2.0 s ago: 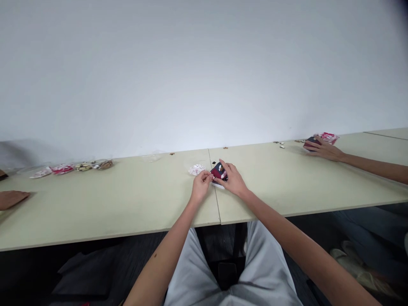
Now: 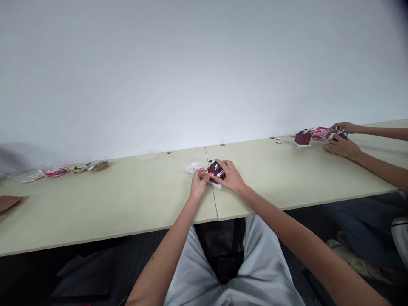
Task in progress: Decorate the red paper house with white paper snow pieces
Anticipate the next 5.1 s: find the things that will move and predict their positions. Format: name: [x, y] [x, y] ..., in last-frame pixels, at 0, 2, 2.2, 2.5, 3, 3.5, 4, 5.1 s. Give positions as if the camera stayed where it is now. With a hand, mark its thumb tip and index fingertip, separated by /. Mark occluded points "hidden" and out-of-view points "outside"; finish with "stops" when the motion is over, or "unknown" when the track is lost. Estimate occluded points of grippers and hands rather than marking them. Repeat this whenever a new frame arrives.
red paper house with dark roof: [215, 173] [88, 186] [88, 186] [88, 186] [88, 186] [88, 186] hidden hidden
red paper house with dark roof: [303, 138] [303, 138] [276, 144] [224, 178] [212, 179] stops
small white and pink paper piece: [210, 175] [97, 180] [97, 180] hidden hidden hidden hidden hidden
small white and pink paper piece: hidden hidden hidden hidden [199, 164] [202, 182] [199, 182] [198, 181]
left hand: [212, 173]/[208, 171] [180, 156]/[180, 155] [194, 167]/[195, 168] [195, 167]/[195, 165] [198, 164]/[199, 167] [204, 182]/[206, 184] [202, 182]/[204, 181] [201, 181]/[203, 179]

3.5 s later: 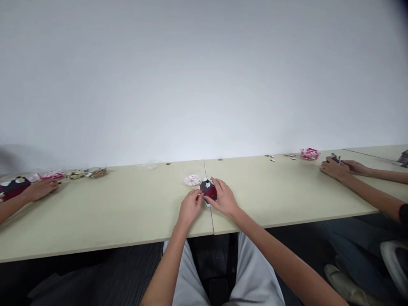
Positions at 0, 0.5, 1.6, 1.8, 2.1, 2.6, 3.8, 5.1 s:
left hand: [203, 194]/[205, 196] [201, 194]/[203, 193] [200, 193]/[202, 192] [200, 194]/[202, 193] [200, 194]/[202, 192] [205, 198]/[202, 202] [206, 198]/[206, 201] [206, 197]/[207, 205]
right hand: [205, 198]/[210, 178] [277, 186]/[275, 184] [271, 186]/[271, 181] [282, 185]/[284, 182] [264, 190]/[261, 183] [216, 198]/[211, 177] [207, 201]/[210, 182] [209, 200]/[211, 182]

